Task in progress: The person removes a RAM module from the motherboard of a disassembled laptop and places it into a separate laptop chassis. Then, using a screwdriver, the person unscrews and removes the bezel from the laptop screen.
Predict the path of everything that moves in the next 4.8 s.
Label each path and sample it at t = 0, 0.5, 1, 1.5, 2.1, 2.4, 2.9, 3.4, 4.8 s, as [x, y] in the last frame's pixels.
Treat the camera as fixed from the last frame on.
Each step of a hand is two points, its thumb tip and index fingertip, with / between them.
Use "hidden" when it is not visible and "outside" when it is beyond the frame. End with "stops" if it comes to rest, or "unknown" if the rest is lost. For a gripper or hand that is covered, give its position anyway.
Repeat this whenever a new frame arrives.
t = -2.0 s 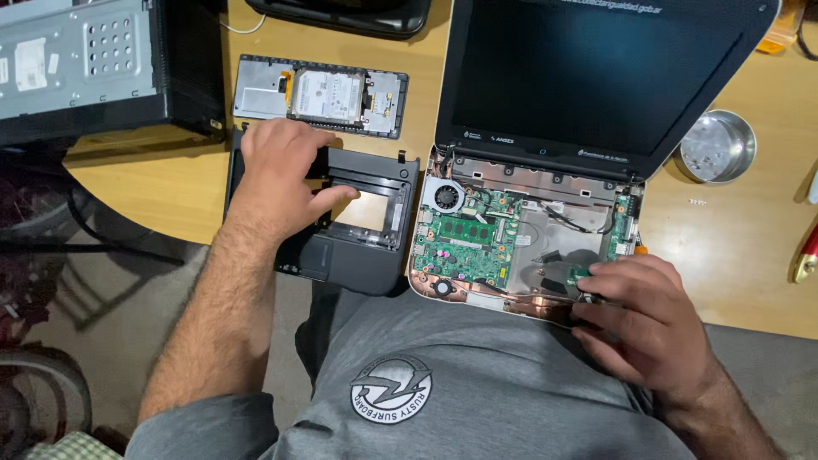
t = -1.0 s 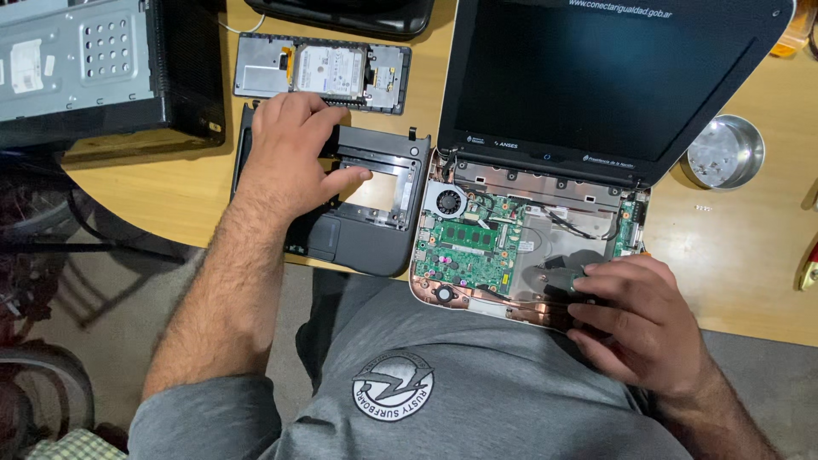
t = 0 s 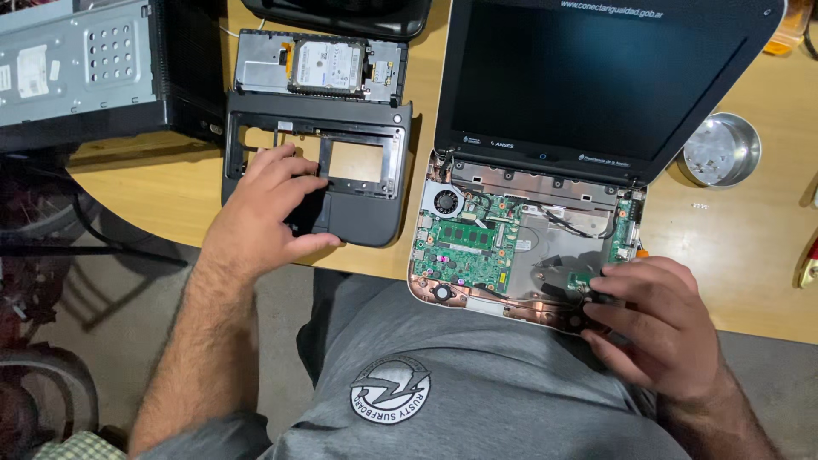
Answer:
black laptop palmrest cover: [316, 169] [306, 162] [294, 161] stops
small orange screwdriver: [642, 254] [642, 254] [642, 254] [642, 254] [642, 254] [642, 254] [642, 254] [641, 291] [716, 266]
left hand: [337, 245]/[324, 181] [345, 242]/[319, 174] [432, 299]/[432, 280] [450, 295]/[434, 263] [438, 231]/[440, 219] [439, 233]/[440, 224] [436, 233]/[441, 227] [424, 233]/[432, 225] [433, 236]/[435, 228]
right hand: [584, 331]/[589, 309] [592, 331]/[602, 309] [581, 333]/[589, 318] [580, 331]/[595, 316] [500, 287]/[508, 250] [503, 281]/[512, 239] [660, 290]/[651, 262] [613, 326]/[629, 276] [703, 297]/[721, 278]

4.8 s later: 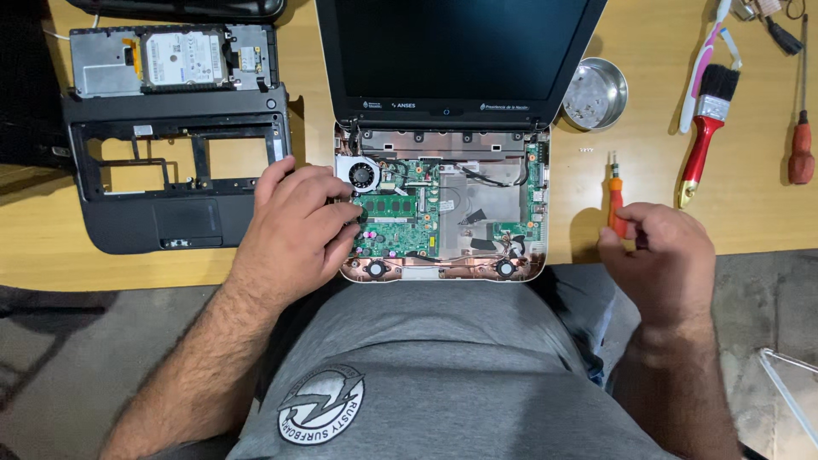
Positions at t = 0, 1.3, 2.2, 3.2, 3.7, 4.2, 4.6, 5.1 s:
green RAM module: [389, 207] [389, 207] [394, 214] [415, 229] [422, 231] [420, 238] [294, 146] [186, 56]
left hand: [357, 225]/[357, 216] [360, 229]/[355, 219] [369, 205]/[365, 206] [382, 217]/[382, 223] [410, 252]/[406, 207] [421, 251]/[414, 225] [281, 167]/[286, 131] [185, 73]/[179, 38]
right hand: [612, 233]/[622, 213] [417, 271]/[428, 214] [418, 262]/[419, 212] [437, 244]/[445, 206] [439, 245]/[443, 213] [435, 250]/[436, 219] [432, 263]/[435, 223] [433, 264]/[435, 232]

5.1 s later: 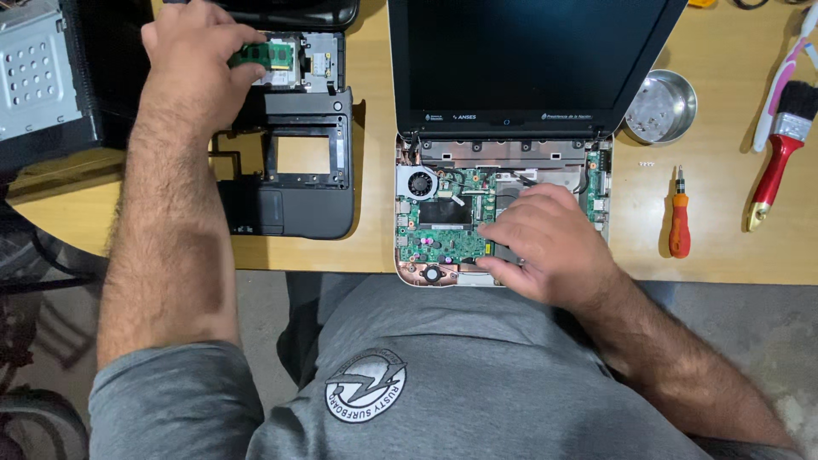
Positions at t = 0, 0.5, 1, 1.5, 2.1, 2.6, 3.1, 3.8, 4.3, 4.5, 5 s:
open laptop with exposed motherboard: [505, 141] [505, 141] [505, 141] [505, 141] [516, 134] [518, 133] [626, 94] [525, 128] [495, 124] [495, 119] [486, 117]
left hand: [261, 71]/[259, 39] [264, 70]/[259, 31] [380, 127]/[371, 61] [387, 104]/outside outside outside [362, 174]/[351, 145] [395, 267]/[399, 256] [404, 287]/[372, 205] [402, 280]/[373, 202] [402, 277]/[369, 200]
right hand: [478, 265]/[482, 234] [476, 267]/[483, 240] [568, 251]/[578, 230] [617, 268]/[630, 250] [599, 294]/[604, 237] [645, 303]/[644, 277] [697, 271]/[688, 287] [720, 58]/outside [644, 48]/[673, 16] [637, 37]/[666, 1] [616, 31]/outside

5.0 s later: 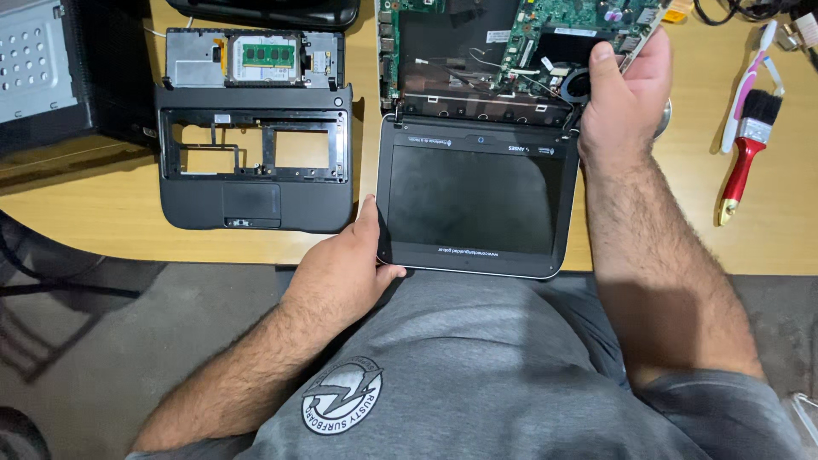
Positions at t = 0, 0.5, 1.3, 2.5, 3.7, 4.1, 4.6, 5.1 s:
open laptop with exposed motherboard: [482, 121] [481, 120] [485, 123] [483, 101] stops
small orange screwdriver: [663, 207] [663, 207] [663, 207] [685, 223] [599, 234] [598, 234] [601, 234] [612, 229]
left hand: [402, 273]/[369, 198] [403, 273]/[370, 196] [438, 280]/[438, 250] [458, 248]/[456, 226] [462, 240]/[462, 221] stops
right hand: [602, 44]/[624, 12] [588, 54]/[620, 12] [641, 233]/[670, 198] [687, 235]/[716, 211] [592, 244]/[617, 231] [594, 250]/[605, 238] [607, 256]/[598, 243] [630, 238]/[611, 242]

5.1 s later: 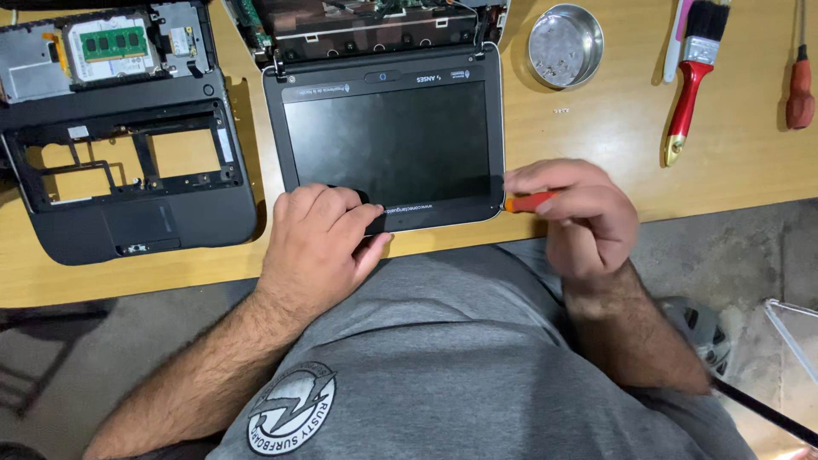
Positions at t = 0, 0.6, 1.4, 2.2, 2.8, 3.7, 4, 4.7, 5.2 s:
small orange screwdriver: [527, 203] [522, 217] [513, 220] [512, 219] [516, 207] [521, 202] [517, 208] [514, 207] [528, 206]
red-handled paintbrush: [694, 77] [694, 77] [730, 28] [644, 18] stops
left hand: [388, 230]/[379, 209] [524, 228]/[524, 207] [515, 223]/[521, 211] [512, 225]/[514, 210] [498, 194]/[503, 184] [484, 179]/[490, 177] [476, 190]/[486, 191] stops
right hand: [551, 207]/[534, 213] [537, 225]/[547, 219] [719, 86]/[711, 88] [686, 46]/[679, 45] [511, 227]/[534, 205] [530, 209]/[535, 191] [528, 219]/[533, 205] [520, 224]/[526, 200] [539, 208]/[549, 201]

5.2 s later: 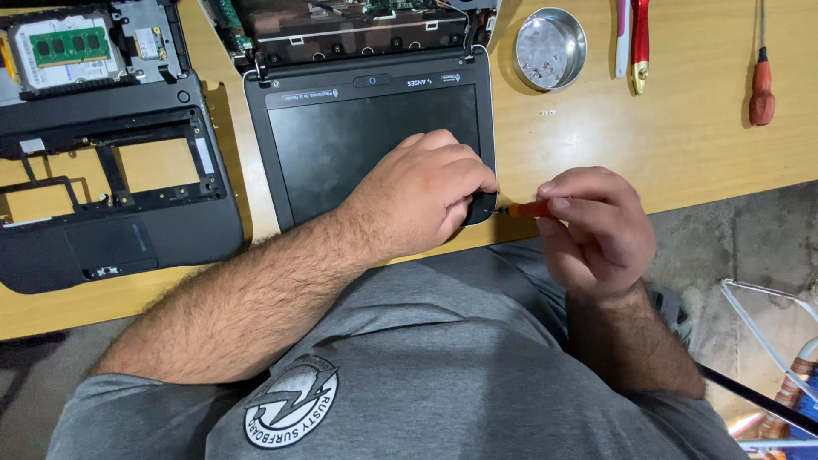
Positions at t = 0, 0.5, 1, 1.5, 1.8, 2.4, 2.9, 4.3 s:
left hand: [468, 194]/[486, 192] [470, 197]/[484, 193] [469, 196]/[484, 194] [469, 196]/[485, 195] [469, 196]/[486, 194] [471, 200]/[484, 196] [482, 216]/[485, 200] [496, 201]/[492, 210]
right hand: [538, 212]/[550, 205] [531, 220]/[523, 220] [543, 229]/[529, 216] [522, 242]/[530, 224] [537, 232]/[528, 226] [534, 219]/[540, 207] [562, 222]/[573, 218] [495, 198]/[496, 202]

